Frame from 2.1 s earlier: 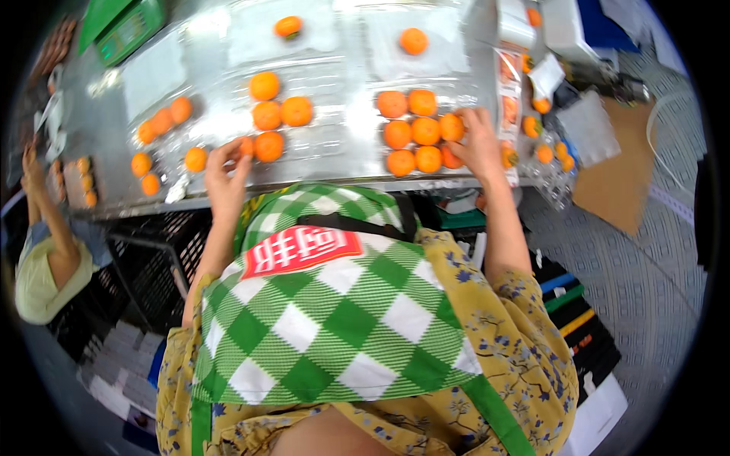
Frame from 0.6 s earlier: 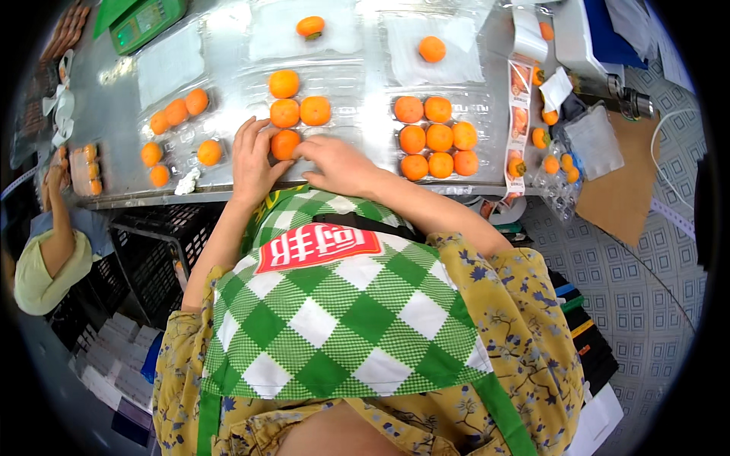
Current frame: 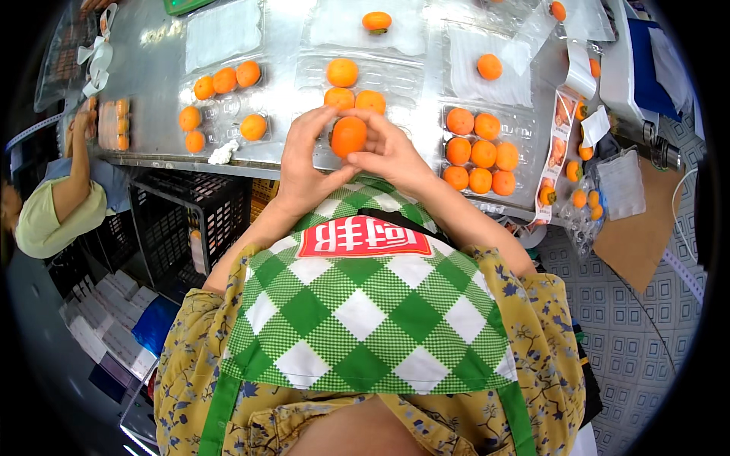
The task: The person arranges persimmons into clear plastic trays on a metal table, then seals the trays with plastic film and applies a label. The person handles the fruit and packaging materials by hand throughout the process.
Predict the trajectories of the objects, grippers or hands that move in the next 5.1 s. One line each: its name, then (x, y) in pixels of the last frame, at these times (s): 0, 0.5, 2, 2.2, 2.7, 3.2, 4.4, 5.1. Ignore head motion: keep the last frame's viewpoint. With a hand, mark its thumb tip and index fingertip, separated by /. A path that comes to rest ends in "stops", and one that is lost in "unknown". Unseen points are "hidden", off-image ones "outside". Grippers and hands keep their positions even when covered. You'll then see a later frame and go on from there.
orange persimmon: (348, 137) (359, 143) (506, 22) (528, 19) (526, 19) stops
orange persimmon: hidden (305, 127) (305, 127) (305, 127) (303, 133) (302, 135) (345, 139) (229, 119)
left hand: (350, 160)/(337, 115) (342, 152)/(345, 120) (332, 142)/(343, 129) (322, 137)/(332, 127) (309, 149)/(298, 118) (316, 147)/(299, 121) (346, 159)/(335, 113) (244, 125)/(220, 106)
right hand: (350, 157)/(344, 116) (350, 167)/(359, 114) (490, 26)/(508, 14) (516, 17)/(536, 15) (514, 16)/(539, 14) (378, 116)/(381, 89) (367, 157)/(364, 116) (375, 149)/(372, 118)

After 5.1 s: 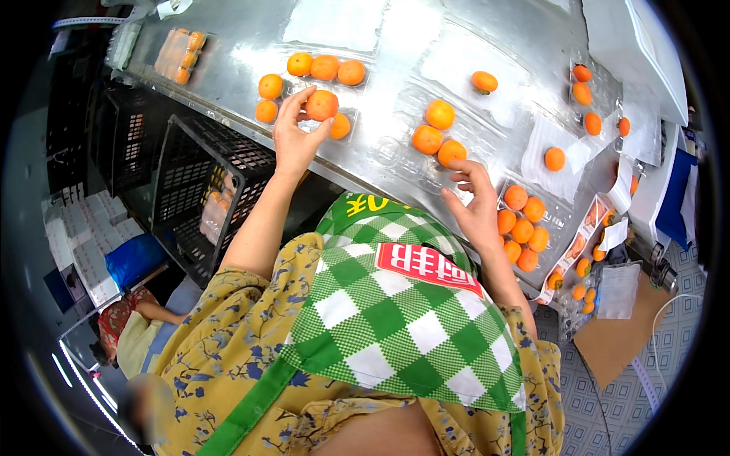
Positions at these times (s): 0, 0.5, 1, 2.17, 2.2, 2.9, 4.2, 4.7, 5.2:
orange persimmon: (322, 106) (300, 94) (275, 62) (289, 64) stops
yellow-orange persimmon: (452, 154) (452, 154) (452, 154) (446, 171) (446, 170) (499, 191) (475, 191) (420, 165) (275, 49)
left hand: (331, 119)/(315, 89) (308, 104)/(294, 80) (278, 69)/(266, 50) (448, 184)/(454, 150) (443, 174)/(456, 153) (434, 162)/(451, 204) (475, 204)/(491, 171) (419, 163)/(433, 150) (256, 36)/(276, 36)
right hand: (445, 193)/(453, 165) (443, 192)/(448, 167) (463, 186)/(470, 165) (471, 180)/(458, 179) (474, 182)/(464, 177) (525, 192)/(491, 189) (501, 201)/(475, 220) (463, 187)/(470, 186) (460, 181)/(468, 170)

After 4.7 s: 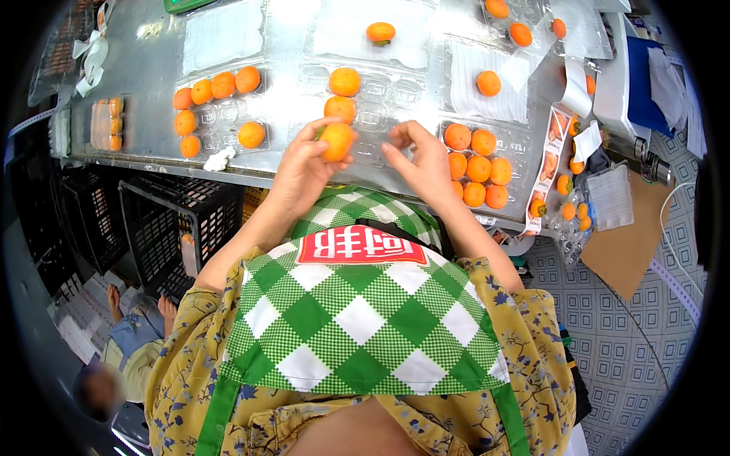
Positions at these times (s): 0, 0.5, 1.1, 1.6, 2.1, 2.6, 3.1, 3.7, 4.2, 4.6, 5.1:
yellow-orange persimmon: (335, 141) (181, 86) hidden hidden hidden hidden hidden hidden hidden hidden hidden
orange persimmon: (340, 109) (340, 109) (340, 109) (358, 114) (387, 121) (358, 128) (363, 139) (497, 175) (522, 201) (517, 198) (524, 202)
left hand: (325, 142)/(342, 122) (154, 84)/(173, 75) (102, 25)/(107, 13) (336, 136)/(336, 121) (338, 139)/(341, 123) (355, 150)/(354, 112) (340, 128)/(361, 126) (348, 146)/(347, 116) (357, 161)/(362, 134) (352, 163)/(357, 148) (348, 167)/(353, 162)
right hand: (388, 148)/(397, 144) (387, 143)/(391, 128) (376, 119)/(388, 97) (370, 133)/(363, 98) (402, 113)/(377, 109) (364, 142)/(370, 121) (366, 154)/(372, 106) (495, 171)/(488, 153) (508, 203)/(526, 192) (507, 200)/(523, 193) (365, 109)/(381, 85)

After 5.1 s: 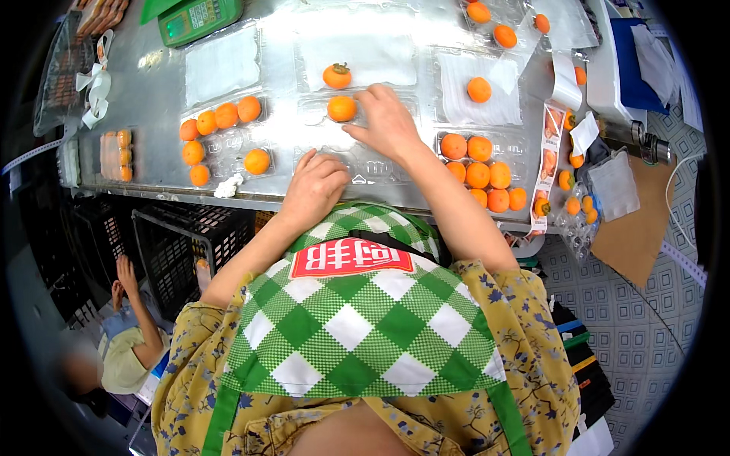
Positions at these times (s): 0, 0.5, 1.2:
yellow-orange persimmon: (341, 108) (352, 117) (359, 146)
left hand: (340, 185)/(345, 180) (336, 167)/(332, 144) (350, 147)/(351, 121)
right hand: (352, 127)/(364, 103) (351, 136)/(357, 98) (357, 166)/(361, 120)

